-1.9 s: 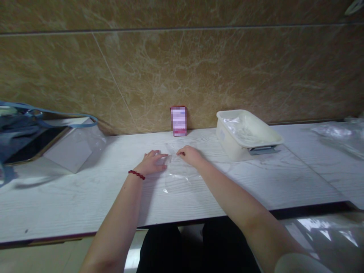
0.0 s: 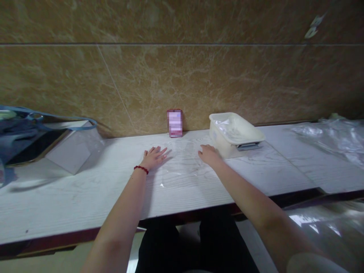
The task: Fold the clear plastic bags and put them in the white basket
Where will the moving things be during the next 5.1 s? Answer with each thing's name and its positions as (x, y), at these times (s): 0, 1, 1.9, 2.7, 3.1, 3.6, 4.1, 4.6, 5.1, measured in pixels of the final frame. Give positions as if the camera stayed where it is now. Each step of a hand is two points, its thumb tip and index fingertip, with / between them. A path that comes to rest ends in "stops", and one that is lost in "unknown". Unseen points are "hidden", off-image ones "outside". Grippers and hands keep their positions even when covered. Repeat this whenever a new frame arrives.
clear plastic bag: (182, 162) (186, 158) (187, 158) (189, 160) (190, 161) (189, 162) stops
left hand: (165, 156)/(166, 150) (196, 171)/(197, 163) (189, 159)/(187, 155) (193, 157)/(189, 162) (187, 161)/(187, 158) (186, 164)/(188, 158) (187, 161)/(180, 159) (184, 163)/(179, 160) (191, 173)/(191, 163)
right hand: (198, 152)/(200, 148) (199, 161)/(201, 147) (198, 165)/(196, 152) (199, 160)/(197, 160) (202, 160)/(199, 158) (199, 164)/(196, 160) (201, 162)/(197, 158) (200, 164)/(196, 160) (200, 167)/(196, 160)

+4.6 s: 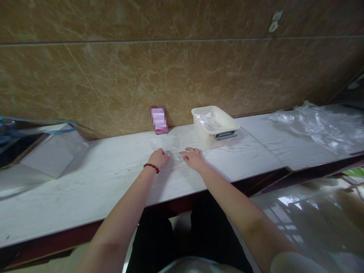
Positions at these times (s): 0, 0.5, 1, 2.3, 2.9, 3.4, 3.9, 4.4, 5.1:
left hand: (169, 157)/(164, 155) (175, 165)/(175, 156) (157, 185)/(159, 178) (154, 172)/(155, 171) (154, 165)/(152, 166) (154, 156)/(154, 159) (155, 153)/(154, 155) (156, 150)/(155, 153) (150, 152)/(147, 149)
right hand: (184, 156)/(180, 153) (183, 159)/(180, 153) (184, 166)/(181, 156) (185, 166)/(180, 163) (182, 159)/(182, 163) (180, 152)/(182, 154) (178, 148)/(179, 149) (179, 147)/(179, 148) (179, 147)/(181, 145)

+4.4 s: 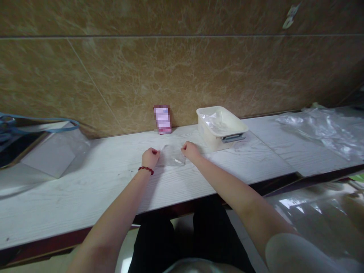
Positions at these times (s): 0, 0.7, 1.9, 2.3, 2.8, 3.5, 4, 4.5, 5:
clear plastic bag: (171, 155) (170, 156) (168, 157) (168, 157) (177, 155) (176, 156) (178, 149) (170, 148) (172, 154)
left hand: (159, 151)/(158, 154) (153, 153)/(150, 149) (162, 163)/(161, 153) (160, 154)/(158, 147) (172, 159)/(171, 150) (176, 166)/(172, 150) (171, 150)/(175, 150) (163, 144)/(168, 142) (162, 154)/(166, 147)
right hand: (183, 148)/(183, 149) (183, 149)/(185, 146) (173, 155)/(177, 146) unknown

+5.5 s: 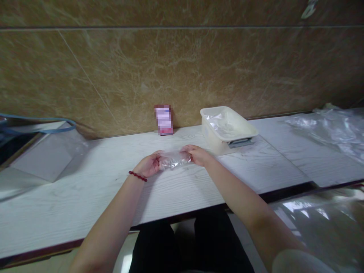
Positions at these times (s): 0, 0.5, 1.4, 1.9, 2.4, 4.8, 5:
clear plastic bag: (174, 159) (173, 159) (172, 155) (173, 155) (172, 154) (222, 124) (222, 124)
left hand: (162, 156)/(165, 152) (164, 158)/(162, 156) (165, 164)/(166, 149) (165, 160)/(166, 149) (163, 161)/(165, 148) (215, 131)/(216, 125) (214, 127)/(215, 121)
right hand: (183, 151)/(183, 150) (185, 153)/(184, 152) (182, 158)/(180, 146) (182, 158)/(180, 145) (182, 158)/(181, 144) (232, 128)/(231, 123) (234, 123)/(233, 120)

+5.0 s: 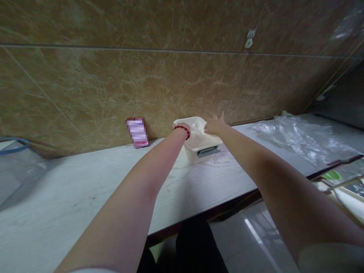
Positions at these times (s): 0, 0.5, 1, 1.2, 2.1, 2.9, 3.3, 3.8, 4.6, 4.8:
clear plastic bag: (26, 171) (26, 171) (26, 171) (26, 171) (16, 173) (60, 168) (97, 176) (119, 197) (128, 201) (131, 203)
left hand: (186, 137)/(187, 132) (181, 127)/(180, 128) (143, 137)/(140, 133) (110, 149)/(104, 144) (15, 170)/outside (71, 172)/(73, 175) (94, 184)/(97, 185) (103, 210)/(107, 204) (100, 180)/(100, 179) (108, 185)/(105, 171)
right hand: (204, 132)/(204, 130) (210, 126)/(209, 126) (193, 123)/(191, 123) (166, 144)/(162, 143) (151, 172)/(148, 172) (151, 173)/(148, 173) (146, 177)/(143, 175) (132, 190)/(131, 189) (148, 178)/(150, 172) (145, 171)/(144, 162)

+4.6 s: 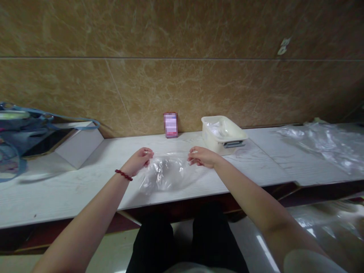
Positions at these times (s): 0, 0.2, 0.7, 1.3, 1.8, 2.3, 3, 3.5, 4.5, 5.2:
clear plastic bag: (168, 172) (172, 172) (174, 157) (173, 139) (172, 125) (171, 120) (174, 158) (174, 159) (171, 160) (167, 161)
left hand: (153, 152)/(152, 153) (162, 155)/(159, 146) (172, 146)/(170, 134) (166, 125)/(163, 124) (163, 118)/(161, 118) (158, 119)/(159, 120) (158, 167)/(162, 165) (175, 169)/(169, 157) (151, 152)/(148, 148) (171, 174)/(167, 162)
right hand: (188, 155)/(187, 152) (186, 149)/(184, 144) (181, 141)/(180, 142) (180, 124)/(180, 124) (182, 116)/(181, 117) (183, 120)/(182, 119) (185, 175)/(186, 174) (172, 156)/(169, 152) (166, 150)/(166, 143) (159, 153)/(158, 145)

